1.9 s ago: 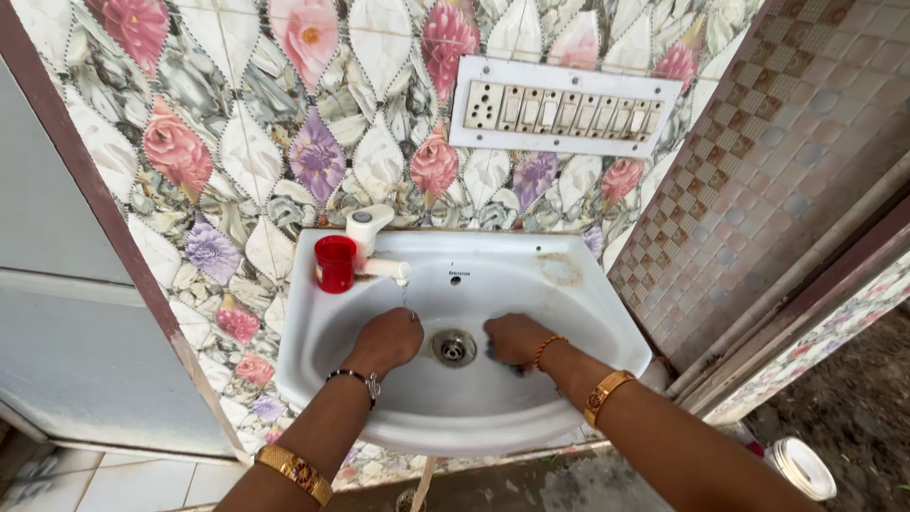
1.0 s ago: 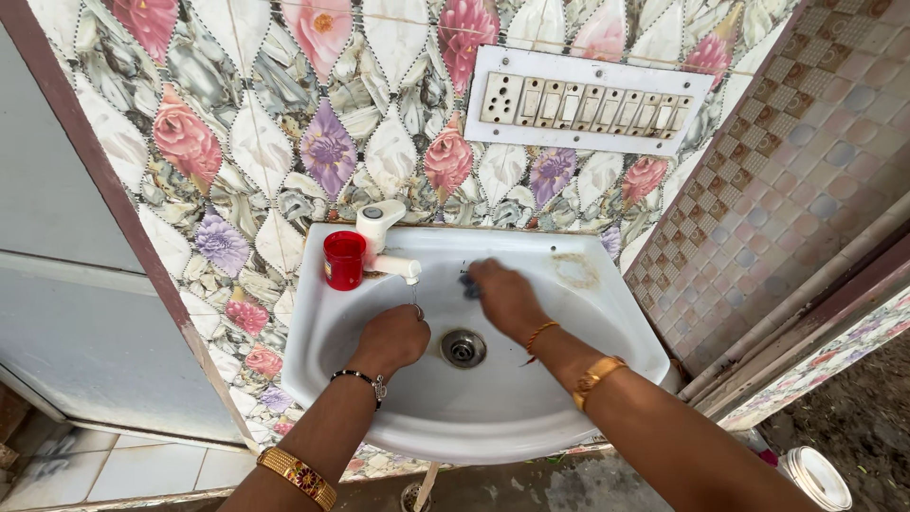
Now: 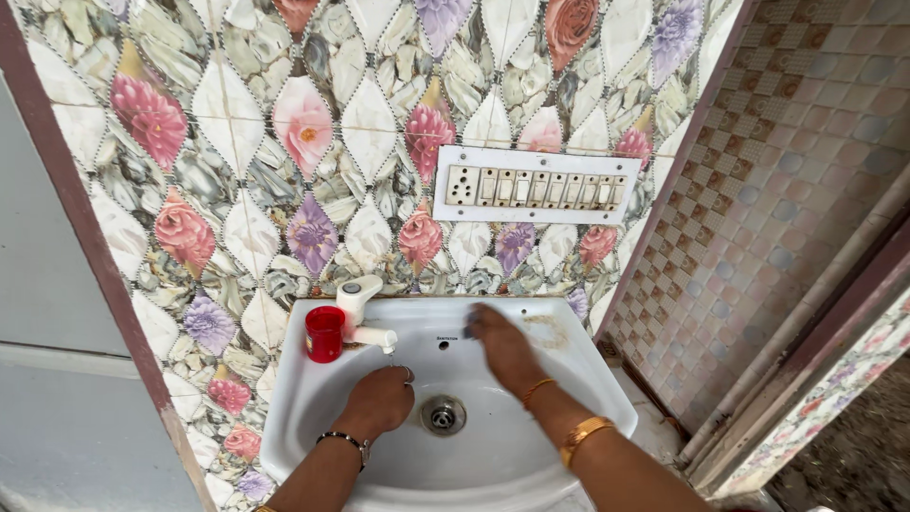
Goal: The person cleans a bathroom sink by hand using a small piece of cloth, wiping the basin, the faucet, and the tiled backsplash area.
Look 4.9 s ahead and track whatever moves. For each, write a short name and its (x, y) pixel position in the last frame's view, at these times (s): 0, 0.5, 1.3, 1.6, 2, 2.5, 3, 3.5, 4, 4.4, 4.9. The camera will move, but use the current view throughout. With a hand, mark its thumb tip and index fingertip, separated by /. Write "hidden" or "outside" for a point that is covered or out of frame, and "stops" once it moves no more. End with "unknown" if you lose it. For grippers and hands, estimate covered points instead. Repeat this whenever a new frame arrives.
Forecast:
small grey-blue cloth: (471, 326) (565, 367) (549, 391) (505, 371) (523, 391) (540, 411) (554, 402) (568, 392) (534, 320) (547, 366) (544, 400)
left hand: (401, 387)/(408, 380) (417, 398)/(423, 388) (415, 403)/(420, 396) (412, 406)/(417, 397) (418, 412)/(421, 400) (416, 411)/(423, 402) (419, 409)/(426, 405) (423, 412)/(429, 404) (417, 408)/(425, 404) stops
right hand: (478, 328)/(472, 314) (578, 375)/(561, 358) (555, 399)/(551, 390) (517, 375)/(511, 374) (529, 389)/(524, 384) (551, 411)/(545, 411) (508, 414)/(510, 417) (577, 400)/(561, 382) (541, 328)/(531, 319) (551, 378)/(544, 364) (546, 396)/(543, 391)

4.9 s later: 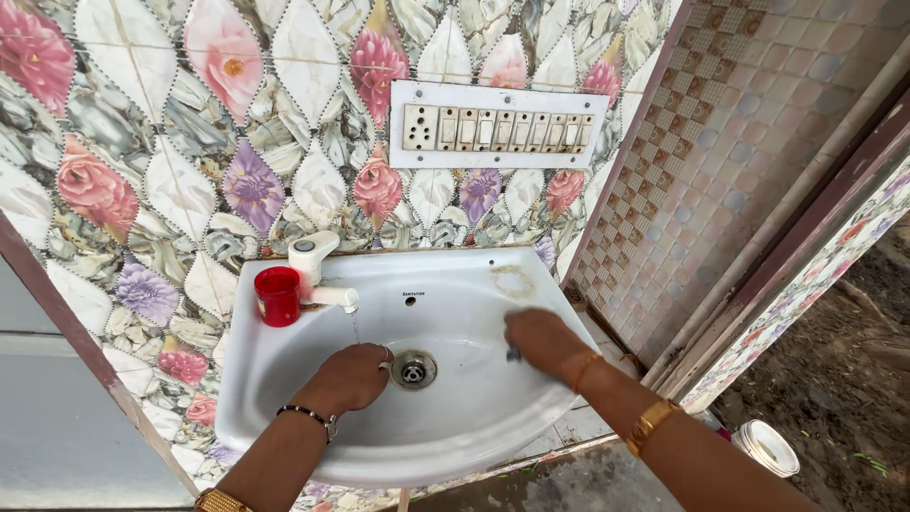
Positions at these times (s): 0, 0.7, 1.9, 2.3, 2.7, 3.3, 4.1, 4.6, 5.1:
small grey-blue cloth: (513, 350) (488, 365) (524, 412) (555, 304) hidden hidden (516, 281) (508, 317) hidden
left hand: (381, 371)/(387, 362) (381, 372)/(386, 354) (417, 370)/(416, 366) (395, 353)/(396, 343) (379, 352)/(374, 335) (383, 355)/(378, 347) (372, 355)/(369, 350) (373, 361)/(370, 347) (368, 362)/(369, 348)
right hand: (515, 347)/(512, 341) (494, 367)/(492, 365) (529, 419)/(532, 398) (555, 297)/(561, 293) (513, 271)/(511, 270) (519, 239)/(514, 235) (521, 282)/(517, 277) (515, 324)/(514, 321) (508, 334)/(509, 335)

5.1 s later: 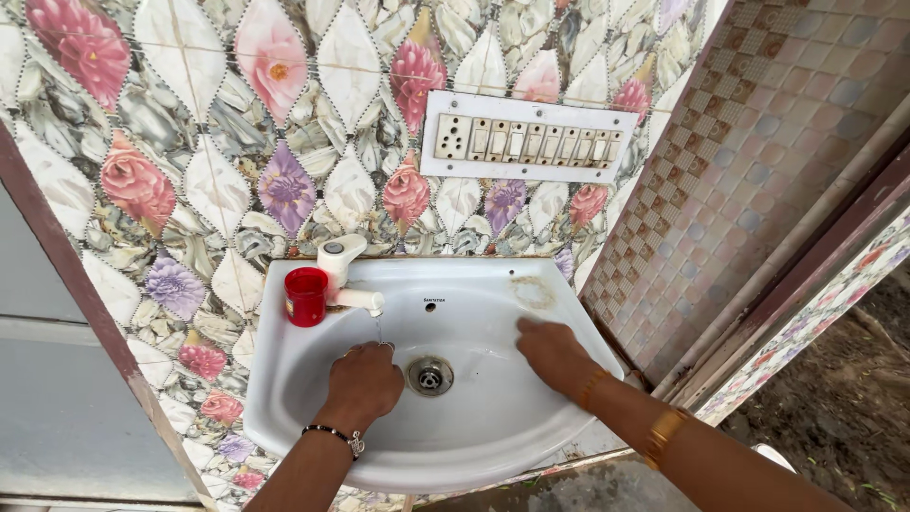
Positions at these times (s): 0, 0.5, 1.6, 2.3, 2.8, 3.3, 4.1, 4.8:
small grey-blue cloth: hidden hidden (380, 347) (380, 346) (427, 311) (468, 337) (532, 378) (423, 428)
left hand: (387, 369)/(387, 355) (383, 370)/(382, 361) (345, 330)/(363, 330) (346, 328)/(365, 327) (398, 335)/(410, 338) (498, 279)/(506, 282) (370, 342)/(371, 351) (379, 336)/(388, 330)
right hand: (527, 347)/(527, 348) (425, 365)/(423, 361) (365, 326)/(361, 332) (362, 326)/(356, 331) (413, 296)/(406, 303) (530, 210)/(538, 232) (521, 344)/(518, 337) (424, 427)/(401, 427)

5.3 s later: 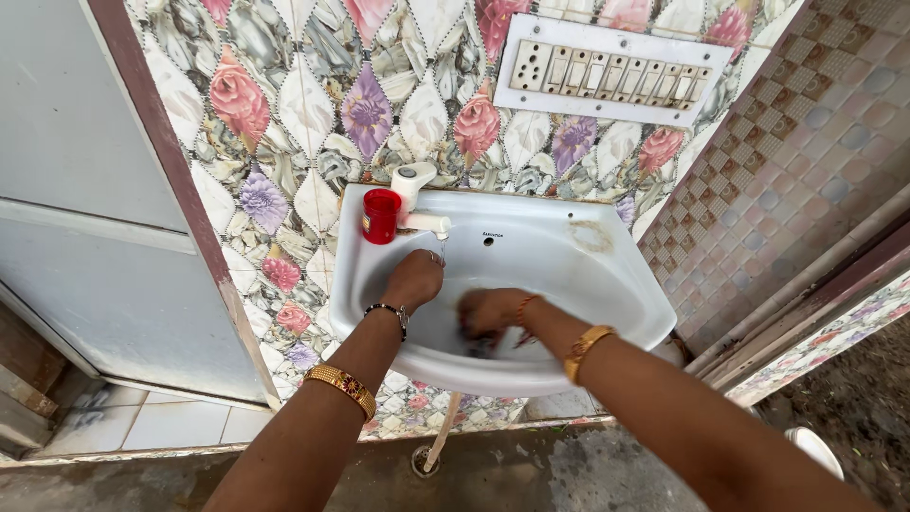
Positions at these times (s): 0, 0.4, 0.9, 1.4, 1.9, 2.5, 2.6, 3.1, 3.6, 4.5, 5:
small grey-blue cloth: (476, 341) (430, 299) (531, 351) hidden hidden (626, 324) (589, 339) (616, 319) (524, 301) (368, 270) (351, 287)
left hand: (434, 271)/(444, 269) (415, 269)/(431, 257) (431, 279)/(445, 275) (440, 293)/(444, 294) (448, 310)/(447, 300) (512, 345)/(485, 355) (526, 349)/(501, 358) (513, 356)/(493, 365) (407, 322)/(393, 336) (301, 261)/(333, 239) (311, 251)/(333, 236)
right hand: (473, 336)/(469, 335) (428, 289)/(425, 284) (527, 354)/(526, 358) (420, 347)/(419, 350) (482, 357)/(505, 387) (624, 343)/(611, 325) (585, 363)/(577, 339) (617, 327)/(603, 325) (417, 352)/(431, 363) (335, 302)/(357, 265) (348, 340)/(346, 283)

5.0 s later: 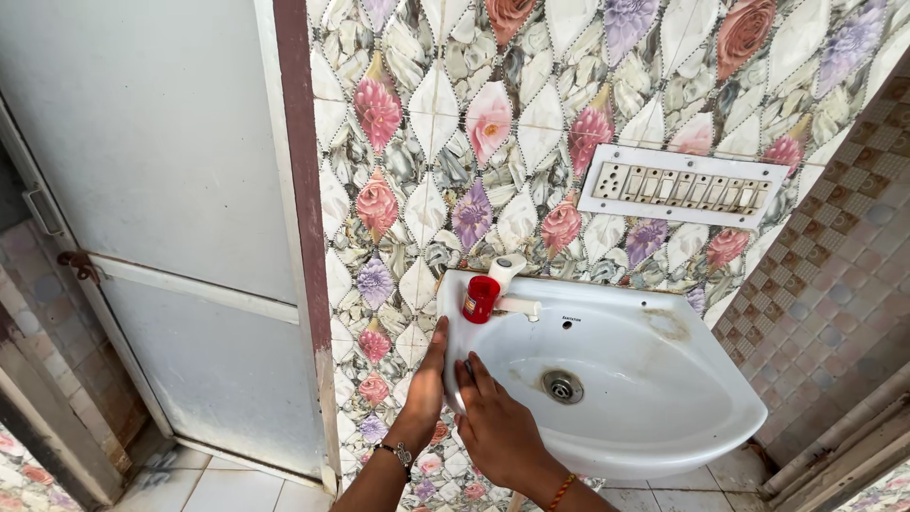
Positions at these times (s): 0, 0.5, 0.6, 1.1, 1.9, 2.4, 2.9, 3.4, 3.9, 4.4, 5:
small grey-blue cloth: (468, 368) (578, 391) (602, 396) (728, 421) (754, 437) (737, 451) (653, 450) (636, 436) (623, 424) (611, 414) (621, 386)
left hand: (437, 334)/(447, 322) (495, 384)/(482, 372) (509, 391)/(491, 390) (625, 456)/(586, 464) (624, 447)/(592, 466) (640, 439)/(602, 460) (672, 473)/(650, 462) (537, 426)/(521, 428) (519, 408)/(489, 426) (525, 411)/(490, 427) (532, 417)/(510, 431)
right hand: (465, 418)/(463, 365) (566, 441)/(564, 442) (537, 427)/(545, 442) (728, 445)/(713, 425) (708, 474)/(742, 428) (677, 437)/(745, 455) (661, 446)/(650, 447) (572, 424)/(577, 433) (586, 430)/(579, 435) (593, 442)/(600, 417) (638, 427)/(609, 400)

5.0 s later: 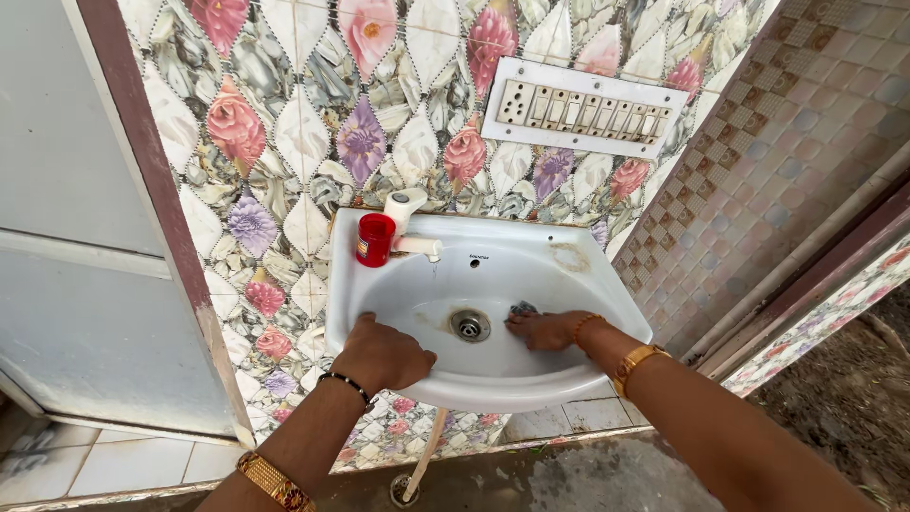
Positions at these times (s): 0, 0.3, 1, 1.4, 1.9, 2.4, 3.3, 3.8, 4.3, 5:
small grey-blue cloth: (522, 311) (528, 322) (459, 352) (424, 334) (500, 362) (468, 337) (518, 347) (469, 335) (422, 323) (427, 307)
left hand: (428, 355)/(408, 369) (432, 358)/(403, 376) (417, 346)/(409, 352) (402, 306)/(403, 316) (403, 324)/(407, 324) (425, 279)/(435, 284) (507, 301)/(511, 294) (464, 310)/(463, 289) (414, 288)/(427, 277) (411, 283)/(421, 274)
right hand: (536, 348)/(511, 325) (552, 348)/(517, 335) (464, 354)/(444, 351) (427, 331)/(419, 327) (503, 370)/(486, 363) (462, 327)/(460, 326) (526, 342)/(514, 332) (454, 294)/(452, 288) (410, 299)/(420, 303) (427, 301)/(430, 298)

